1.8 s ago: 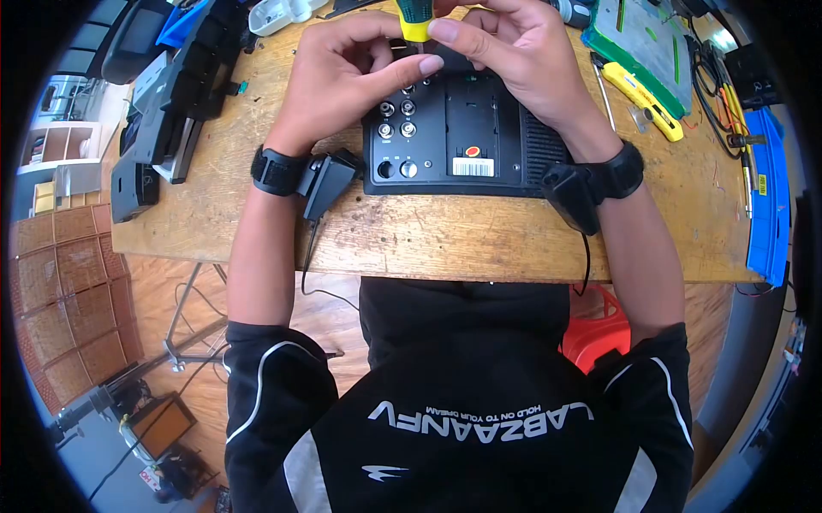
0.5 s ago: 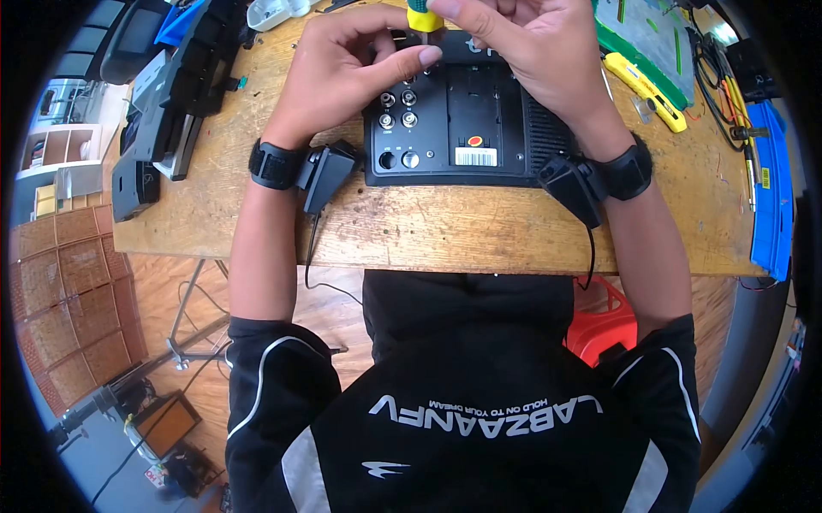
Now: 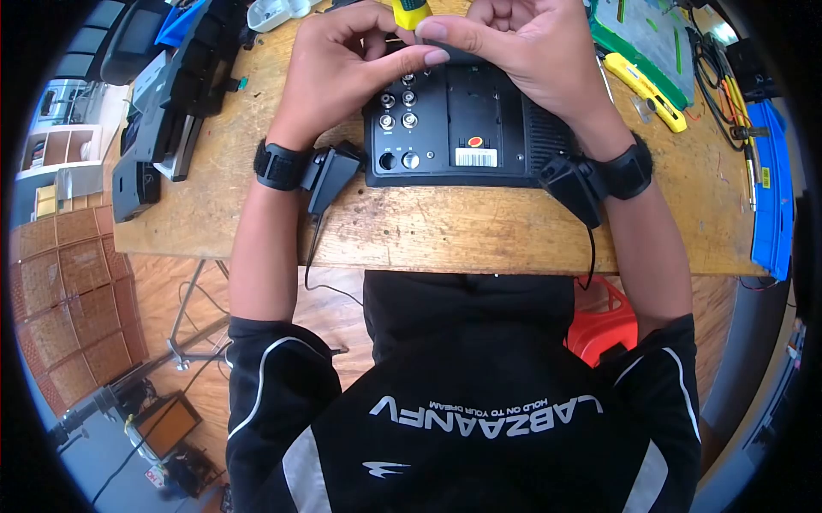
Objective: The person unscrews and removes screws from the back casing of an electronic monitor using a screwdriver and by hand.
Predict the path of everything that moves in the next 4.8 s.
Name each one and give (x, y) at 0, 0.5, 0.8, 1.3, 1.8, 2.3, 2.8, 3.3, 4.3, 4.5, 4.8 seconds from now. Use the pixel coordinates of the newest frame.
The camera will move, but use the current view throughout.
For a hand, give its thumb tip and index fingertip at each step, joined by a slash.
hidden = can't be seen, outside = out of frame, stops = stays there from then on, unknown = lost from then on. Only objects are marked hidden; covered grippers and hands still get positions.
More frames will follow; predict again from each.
green and yellow screwdriver: (411, 13) (421, 14) (426, 19) (413, 17) (412, 22) (407, 29) (420, 24) (440, 28) (463, 32) stops
left hand: (421, 57)/(394, 52) (426, 61)/(418, 47) (422, 50)/(423, 32) (423, 51)/(397, 51) (424, 54)/(427, 42) (407, 64)/(390, 51) (417, 48)/(412, 40) (423, 79)/(429, 52) (425, 75)/(421, 62) stops
right hand: (426, 23)/outside (430, 14)/outside (432, 15)/outside (433, 20)/outside (448, 17)/outside (423, 42)/outside (427, 5)/outside (441, 10)/outside outside outside outside

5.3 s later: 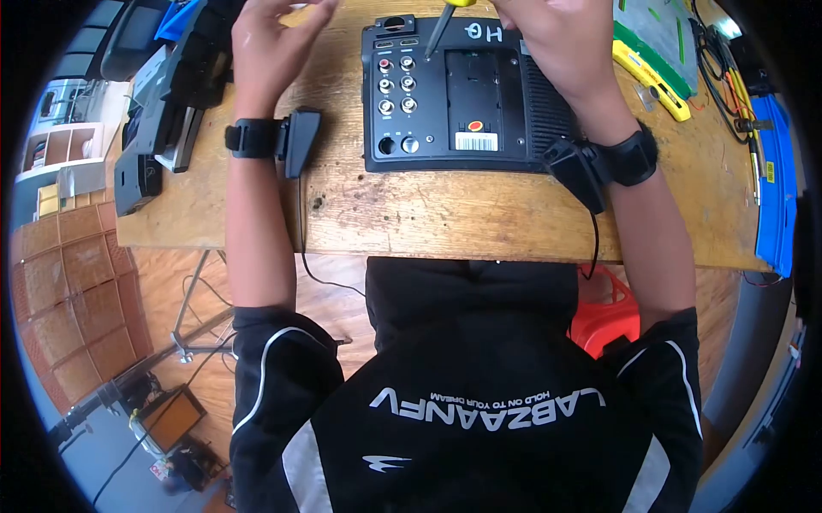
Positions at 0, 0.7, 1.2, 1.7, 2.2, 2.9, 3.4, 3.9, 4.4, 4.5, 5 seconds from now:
green and yellow screwdriver: (456, 5) (448, 11) (447, 15) (430, 30) (424, 63) (424, 64) (431, 37) (404, 37) (403, 36) (377, 50) (406, 41)
left hand: (323, 0)/outside (297, 26)/(288, 22) (300, 25)/(291, 20) outside/(292, 0) (332, 2)/outside (363, 29)/(361, 25) (380, 35)/(394, 18) (419, 103)/(401, 90) (428, 110)/(424, 68) (426, 117)/(421, 57) (431, 113)/(406, 92)
right hand: outside outside outside (419, 16)/outside (398, 99)/(422, 44) (401, 93)/(408, 38) (424, 71)/outside (421, 86)/outside (416, 78)/(387, 5) (408, 85)/(389, 5) (421, 97)/(388, 15)

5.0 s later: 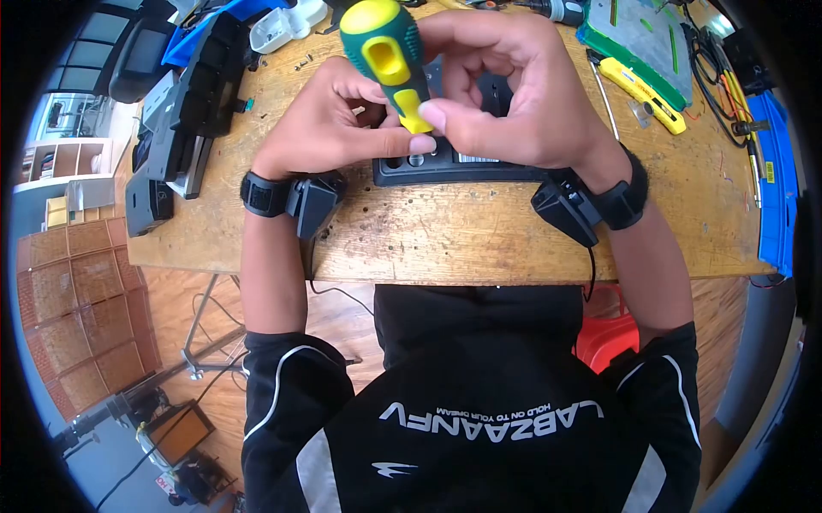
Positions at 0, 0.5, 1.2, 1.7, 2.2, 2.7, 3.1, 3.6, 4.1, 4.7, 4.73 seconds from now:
green and yellow screwdriver: (401, 85) (410, 78) (413, 73) (394, 86) (411, 73) (396, 82) (385, 92) (404, 85) (393, 98) (396, 92) (398, 92)
left hand: (428, 151)/(403, 131) (424, 148)/(407, 120) (434, 135)/(402, 125) (425, 132)/(409, 115) (424, 152)/(399, 134) (428, 149)/(416, 115) (423, 148)/(417, 96) (427, 151)/(408, 125) (432, 152)/(427, 91) (441, 136)/(428, 60) (433, 144)/(423, 79)
right hand: (414, 146)/(381, 60) (413, 137)/(388, 75) (400, 118)/(376, 58) (413, 151)/(385, 60) (397, 122)/(385, 48) (413, 130)/(389, 63) (408, 155)/(380, 60) (417, 125)/(394, 66) (400, 148)/(377, 74) (379, 131)/(364, 45) (390, 137)/(364, 50)

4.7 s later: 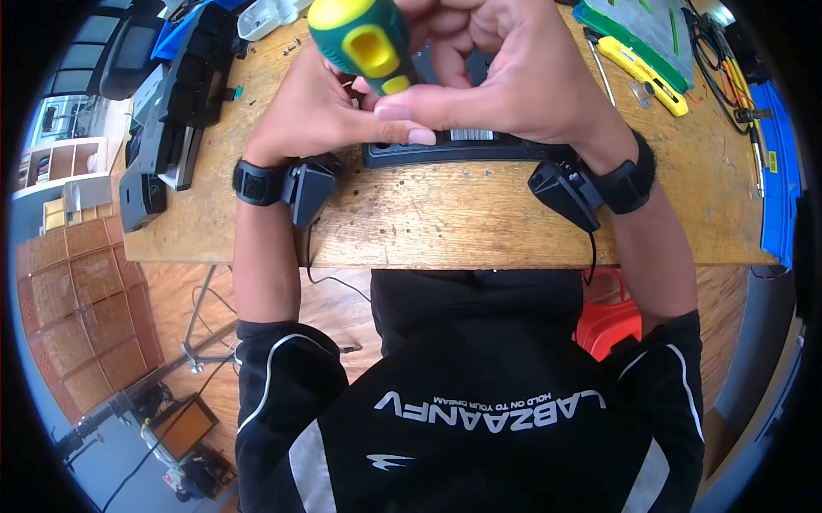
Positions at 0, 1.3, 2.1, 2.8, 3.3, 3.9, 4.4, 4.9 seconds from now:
green and yellow screwdriver: (381, 67) (468, 9) outside outside outside outside outside (404, 8)
small metal screw: hidden (431, 129) (406, 49) (424, 46) (421, 51) (420, 53) hidden hidden
left hand: (421, 121)/(410, 55) (414, 136)/(416, 119) (397, 63)/(389, 53) (412, 58)/(404, 45) (403, 60)/(414, 42) (401, 37)/(407, 23) (414, 49)/(404, 27) (410, 41)/(406, 18)
right hand: (369, 110)/(341, 23) outside outside outside outside outside (412, 7)/outside outside

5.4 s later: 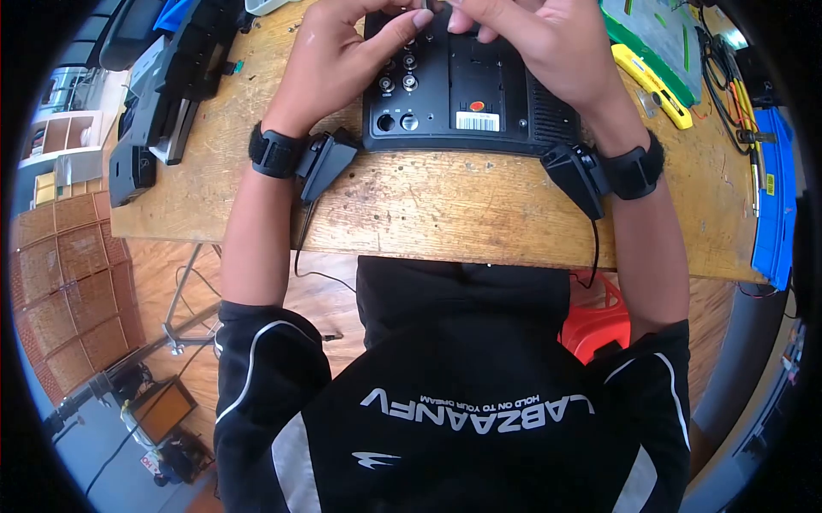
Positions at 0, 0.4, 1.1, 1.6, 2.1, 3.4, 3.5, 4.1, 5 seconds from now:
green and yellow screwdriver: (429, 5) (430, 7) (431, 11) (434, 8) (437, 5) outside outside outside outside
left hand: (416, 17)/(412, 5) (420, 18)/(414, 8) (428, 22)/(419, 13) (420, 20)/(405, 17) (427, 23)/(420, 11) (407, 6)/outside (411, 8)/outside (409, 5)/outside (406, 5)/outside

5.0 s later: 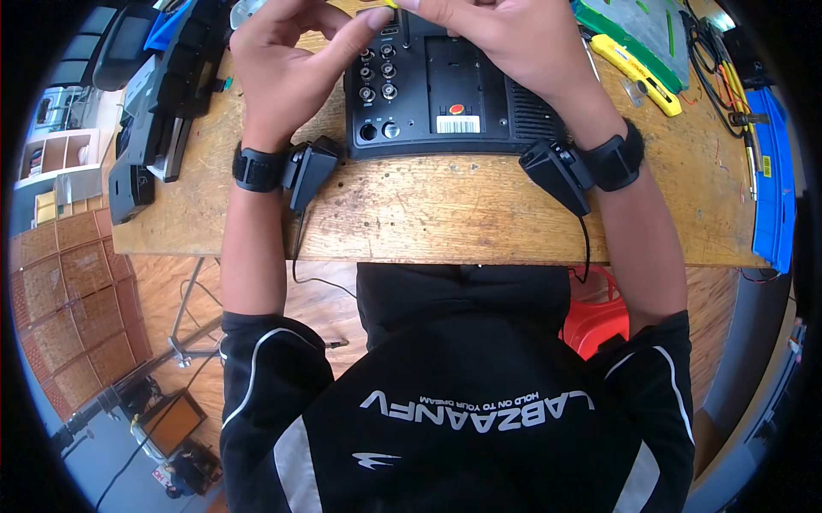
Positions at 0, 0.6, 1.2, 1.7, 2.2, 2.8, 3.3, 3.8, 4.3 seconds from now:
green and yellow screwdriver: (389, 4) (393, 5) outside outside outside outside outside outside outside
small metal screw: (406, 47) (406, 47) (406, 47) (406, 47) hidden hidden hidden (278, 42) (278, 42)
left hand: (377, 15)/outside (372, 10)/outside (369, 22)/outside (373, 14)/outside (408, 32)/(405, 17) (386, 36)/(384, 22) outside (273, 49)/(267, 45) (270, 45)/(262, 42)

